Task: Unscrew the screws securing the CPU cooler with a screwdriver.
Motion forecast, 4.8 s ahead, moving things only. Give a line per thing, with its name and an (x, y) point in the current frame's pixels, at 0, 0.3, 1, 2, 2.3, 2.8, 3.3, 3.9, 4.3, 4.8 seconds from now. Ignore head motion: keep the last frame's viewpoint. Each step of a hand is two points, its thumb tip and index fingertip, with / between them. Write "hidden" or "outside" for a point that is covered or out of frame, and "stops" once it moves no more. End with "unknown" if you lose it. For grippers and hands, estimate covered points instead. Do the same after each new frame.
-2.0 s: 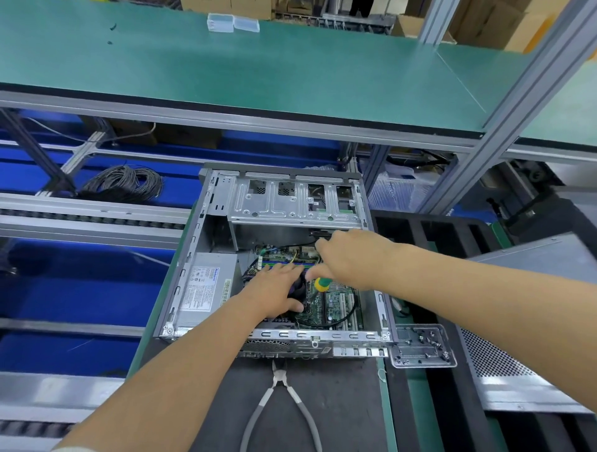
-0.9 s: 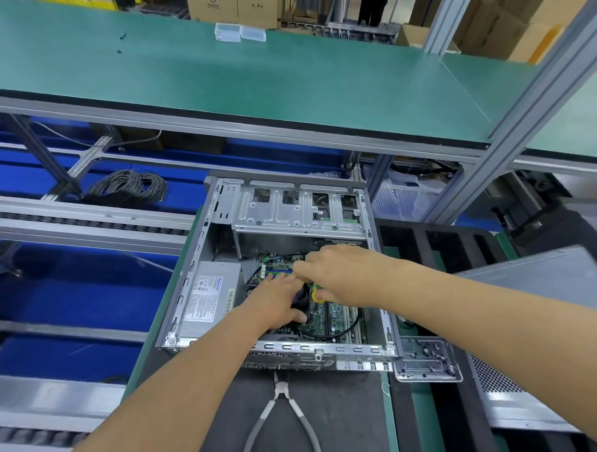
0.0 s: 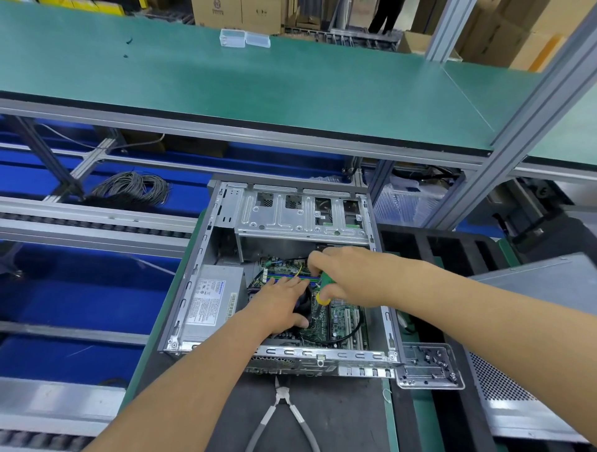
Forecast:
green and yellow screwdriver: (325, 288) (326, 294) (327, 297) (325, 296) (326, 301) (326, 301) (328, 297) (330, 274) (327, 284) (326, 278)
left hand: (309, 320)/(308, 274) (309, 320)/(308, 273) (309, 320)/(310, 276) (309, 320)/(310, 274) (309, 320)/(311, 281) (309, 320)/(311, 276) (322, 308)/(328, 267) (338, 297)/(326, 288) (334, 295)/(329, 288) (341, 300)/(324, 286)
right hand: (319, 297)/(319, 274) (324, 291)/(319, 268) (324, 285)/(329, 264) (321, 293)/(315, 275) (310, 293)/(335, 272) (316, 289)/(323, 268) (318, 285)/(329, 269) (315, 286)/(340, 266) (337, 284)/(320, 270) (329, 281)/(337, 284)

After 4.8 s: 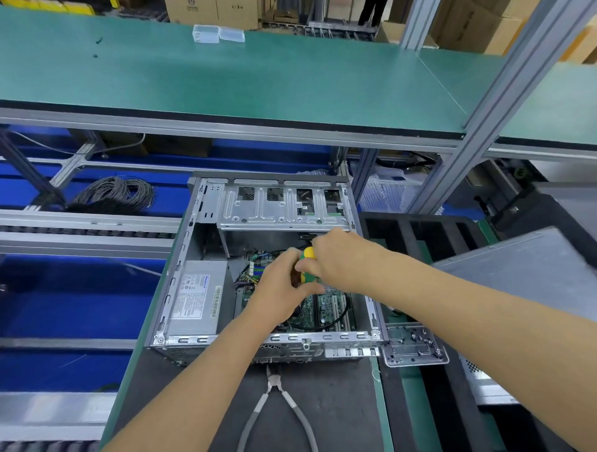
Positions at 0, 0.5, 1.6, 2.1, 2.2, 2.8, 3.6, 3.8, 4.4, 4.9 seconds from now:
right hand: (310, 267)/(317, 269) (308, 267)/(314, 258) (305, 265)/(320, 254) (311, 272)/(305, 246) (301, 270)/(311, 245) (299, 270)/(320, 253) (321, 272)/(308, 252) (320, 275)/(303, 253) (320, 266)/(300, 252) (318, 278)/(301, 258)

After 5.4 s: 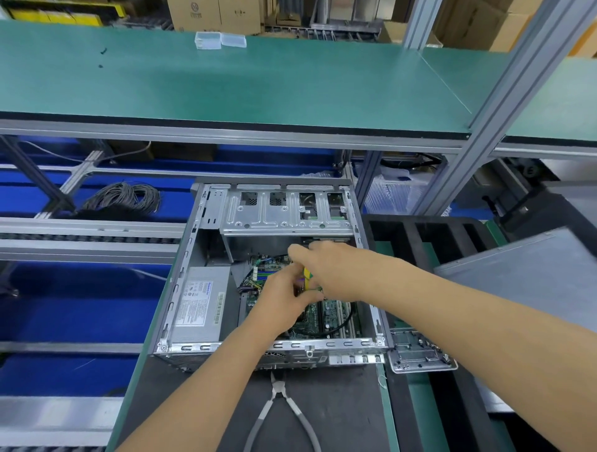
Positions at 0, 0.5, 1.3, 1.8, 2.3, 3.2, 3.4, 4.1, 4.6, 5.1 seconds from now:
green and yellow screwdriver: (308, 278) (315, 269) (310, 280) (309, 274) (298, 246) (260, 247) (258, 247) (256, 251) (254, 252) (244, 254)
left hand: (322, 293)/(314, 281) (333, 293)/(314, 285) (320, 292)/(313, 285) (331, 292)/(313, 281) (297, 273)/(298, 262) (259, 265)/(256, 264) (257, 266)/(256, 265) (264, 268)/(261, 256) (266, 271)/(256, 261) (268, 268)/(248, 258)
right hand: (309, 288)/(303, 265) (305, 282)/(311, 263) (312, 285)/(301, 268) (302, 276)/(305, 263) (286, 252)/(292, 234) (252, 248)/(259, 236) (248, 250)/(257, 235) (254, 263)/(249, 244) (251, 265)/(250, 239) (257, 253)/(240, 241)

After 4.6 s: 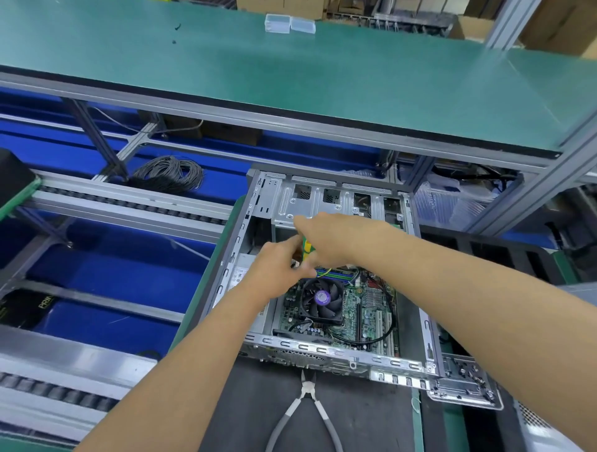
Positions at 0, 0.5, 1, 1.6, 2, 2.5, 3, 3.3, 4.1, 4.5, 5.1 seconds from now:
green and yellow screwdriver: (307, 249) (296, 250) (303, 268) (302, 266) (306, 258) (306, 255) (300, 258) (293, 269) (304, 257) stops
left hand: (315, 269)/(305, 258) (316, 267)/(297, 253) (322, 291)/(304, 296) (346, 320)/(334, 282) (342, 322)/(335, 283) (346, 327)/(336, 283) (347, 327)/(337, 284) (345, 325)/(336, 284) stops
right hand: (304, 262)/(306, 235) (311, 251)/(296, 236) (307, 257)/(322, 258) (302, 252)/(311, 240) (289, 247)/(310, 249) (289, 235)/(307, 239) (263, 234)/(301, 232) (272, 254)/(279, 245) (281, 251)/(318, 237) (299, 258)/(294, 245) (306, 262)/(295, 243)

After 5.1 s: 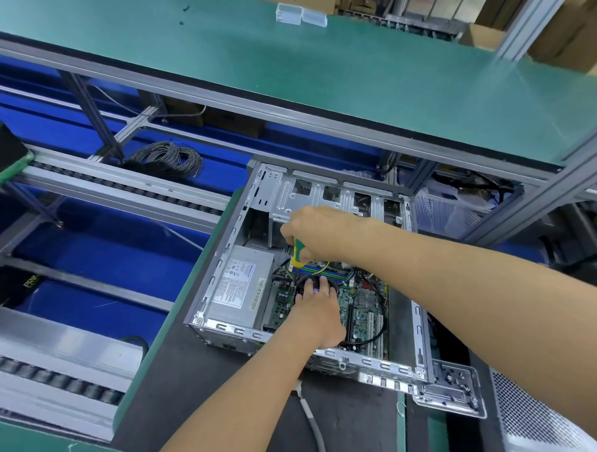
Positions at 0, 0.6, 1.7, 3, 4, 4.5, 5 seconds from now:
right hand: (302, 259)/(292, 238) (294, 261)/(297, 239) (294, 254)/(296, 245) (277, 265)/(300, 238) (288, 262)/(293, 239) (298, 252)/(293, 243) (300, 249)/(294, 236)

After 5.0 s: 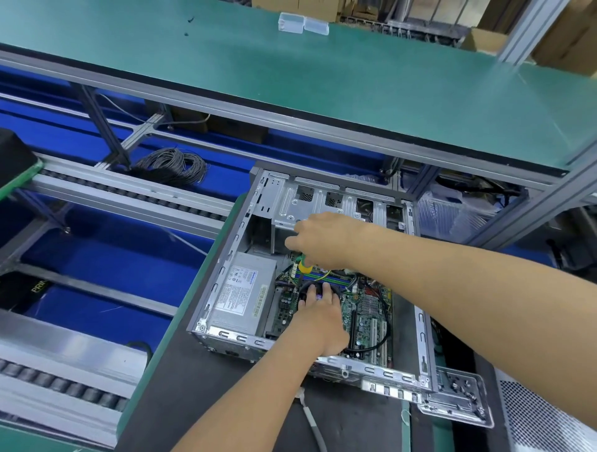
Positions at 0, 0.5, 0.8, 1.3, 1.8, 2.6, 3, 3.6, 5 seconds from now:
right hand: (302, 256)/(296, 242) (293, 254)/(291, 244) (283, 263)/(314, 247) (275, 265)/(301, 243) (291, 271)/(308, 245) (282, 253)/(302, 242) (300, 264)/(312, 245) (290, 270)/(304, 255) (304, 262)/(321, 258)

